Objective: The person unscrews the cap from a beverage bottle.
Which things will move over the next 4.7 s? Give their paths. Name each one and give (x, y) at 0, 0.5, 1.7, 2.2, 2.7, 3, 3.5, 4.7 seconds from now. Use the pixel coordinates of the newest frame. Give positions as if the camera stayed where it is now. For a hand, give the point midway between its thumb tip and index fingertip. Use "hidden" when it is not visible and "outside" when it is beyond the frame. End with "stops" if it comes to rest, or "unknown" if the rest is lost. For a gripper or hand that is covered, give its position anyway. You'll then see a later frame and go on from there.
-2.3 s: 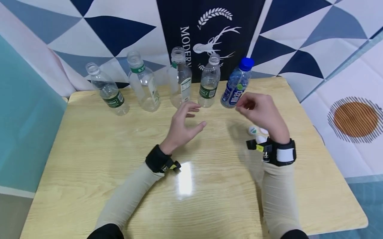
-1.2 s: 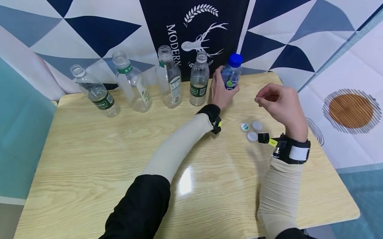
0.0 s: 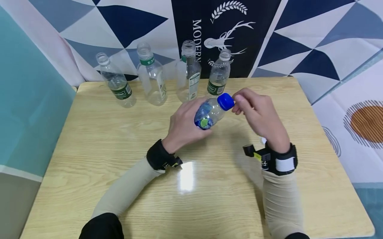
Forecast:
clear plastic bottle with blue label: (203, 116) (179, 119) (181, 121) stops
blue bottle cap: (226, 102) (211, 108) (213, 112) (212, 114) (215, 113) (214, 111) stops
left hand: (217, 114) (199, 117) (202, 119) (204, 124) (203, 122) (200, 117) (202, 121) (202, 121)
right hand: (242, 100) (218, 107) (223, 112) (223, 113) (227, 110) (226, 110) (223, 111) (221, 111)

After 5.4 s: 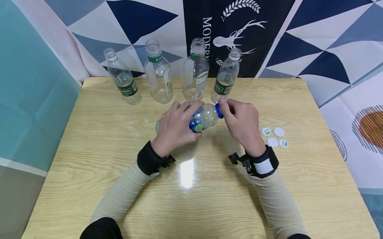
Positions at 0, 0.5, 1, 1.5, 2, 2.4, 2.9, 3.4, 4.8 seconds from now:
blue bottle cap: (221, 110) (221, 108) (220, 108) (221, 104) (221, 105) (222, 106) (263, 102) (268, 119) (271, 122)
right hand: (232, 110) (227, 105) (230, 106) (227, 103) (227, 103) (228, 106) (266, 103) (272, 120) unknown

